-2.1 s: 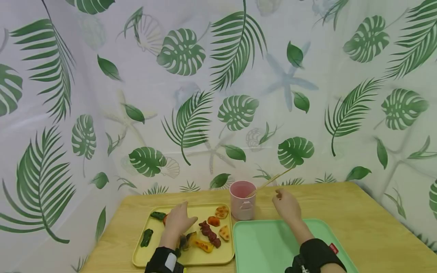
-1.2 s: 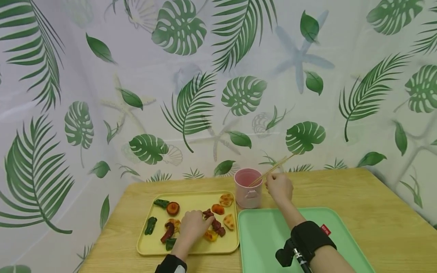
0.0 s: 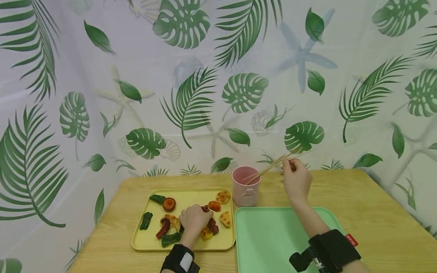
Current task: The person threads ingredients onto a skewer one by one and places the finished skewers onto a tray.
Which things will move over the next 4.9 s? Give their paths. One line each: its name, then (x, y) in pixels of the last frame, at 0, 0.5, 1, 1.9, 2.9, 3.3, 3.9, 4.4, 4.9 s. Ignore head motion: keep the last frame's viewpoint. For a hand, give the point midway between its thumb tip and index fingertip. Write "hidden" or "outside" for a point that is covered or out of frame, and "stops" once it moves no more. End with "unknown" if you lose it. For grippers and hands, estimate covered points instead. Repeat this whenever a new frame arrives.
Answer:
strip of red meat chunks: (210, 221) (210, 216) (198, 196) (213, 189) (213, 191) (213, 199) (205, 198) (207, 198) (210, 200)
pale bamboo skewer: (272, 165) (311, 189) (272, 226) (250, 255) (243, 237) (241, 236) (246, 234) (245, 237) (245, 238)
left hand: (216, 209) (217, 203) (206, 184) (219, 178) (219, 181) (222, 189) (209, 186) (213, 187) (219, 190)
right hand: (285, 160) (297, 188) (287, 203) (245, 233) (245, 230) (243, 228) (260, 235) (259, 242) (254, 239)

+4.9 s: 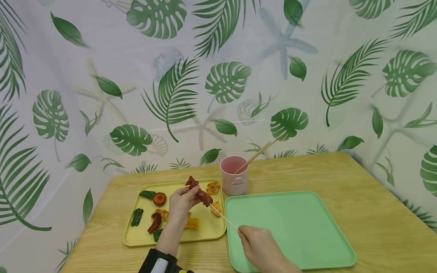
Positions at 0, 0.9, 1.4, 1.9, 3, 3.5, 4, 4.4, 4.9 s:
strip of red meat chunks: (199, 193) (223, 201) (215, 199) (219, 203) (234, 201) (233, 211) (232, 217) stops
pale bamboo skewer: (234, 226) (232, 212) (229, 215) (228, 213) (242, 210) (238, 216) (236, 220) stops
yellow pepper piece: (192, 224) (192, 224) (192, 224) hidden (192, 223) (194, 190) stops
left hand: (207, 182) (228, 188) (220, 187) (223, 193) (198, 214) (201, 188) stops
right hand: (242, 226) (243, 215) (245, 220) (238, 219) (256, 218) (257, 227) (256, 232) stops

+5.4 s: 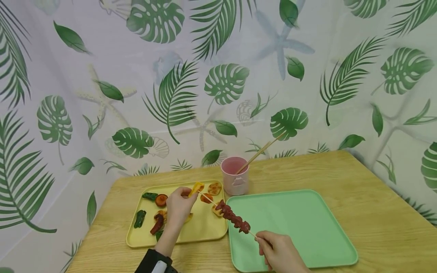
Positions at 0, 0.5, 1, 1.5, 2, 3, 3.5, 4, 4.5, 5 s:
strip of red meat chunks: (234, 217) (233, 217) (230, 212) (227, 210) (225, 208) (322, 217) (318, 221) (318, 222) hidden hidden
pale bamboo skewer: (238, 221) (237, 221) (234, 216) (231, 214) (230, 213) (327, 226) (323, 231) (323, 233) (321, 229) (321, 229)
yellow pepper piece: (197, 189) (197, 189) (197, 190) (202, 191) (205, 192) (309, 198) stops
dark-skinned yellow eggplant slice: (188, 218) (188, 218) (188, 218) (188, 218) (188, 218) (188, 218) (188, 218) (188, 218) (183, 214) (181, 208)
left hand: (204, 187) (204, 187) (206, 188) (211, 190) (214, 191) (195, 204) (189, 208) (196, 208) stops
right hand: (257, 231) (257, 231) (255, 225) (251, 223) (249, 224) (331, 232) (328, 242) (325, 235) (289, 201) (271, 157)

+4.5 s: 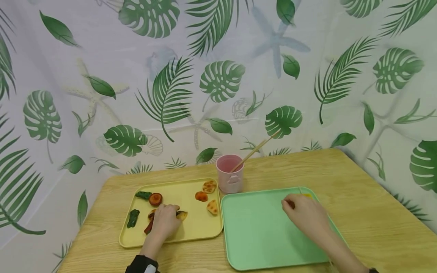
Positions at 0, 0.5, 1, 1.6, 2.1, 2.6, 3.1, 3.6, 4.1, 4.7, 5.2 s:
brown bamboo skewer: (254, 151) (254, 151) (255, 152) (255, 152) (261, 148) (289, 155) (257, 233) (239, 244) (234, 240) stops
dark-skinned yellow eggplant slice: (181, 215) (181, 213) (177, 207) (180, 208) (182, 207) (189, 200) (199, 199) (203, 198) stops
left hand: (190, 207) (193, 206) (190, 201) (193, 202) (195, 201) (200, 194) (208, 192) (212, 192) stops
right hand: (284, 198) (266, 155) (260, 150) (259, 149) (267, 141) (288, 149) (246, 205) (234, 227) stops

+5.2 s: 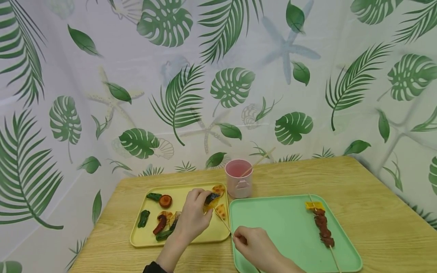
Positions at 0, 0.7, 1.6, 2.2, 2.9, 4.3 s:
brown bamboo skewer: (240, 246) (239, 243) (243, 243) (239, 244) (238, 244) (244, 237)
dark-skinned yellow eggplant slice: (212, 201) (212, 201) (212, 199) (209, 207) (210, 201) (206, 184)
left hand: (220, 196) (220, 195) (218, 193) (219, 194) (221, 195) (209, 183)

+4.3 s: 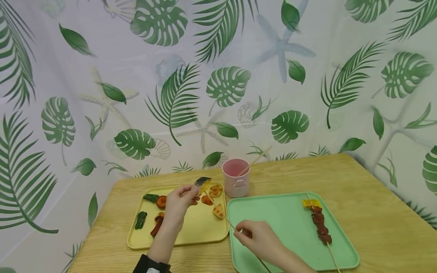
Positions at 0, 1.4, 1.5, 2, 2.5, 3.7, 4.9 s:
brown bamboo skewer: (242, 237) (240, 230) (240, 230) (239, 228) (234, 224) (238, 223) (242, 223)
dark-skinned yellow eggplant slice: (203, 184) (197, 187) (198, 188) (204, 191) (206, 191) (216, 192) (220, 189)
left hand: (207, 183) (202, 189) (203, 189) (208, 191) (210, 192) (219, 195) (225, 187)
right hand: (238, 224) (254, 236) (254, 235) (253, 234) (250, 232) (247, 227) (249, 222)

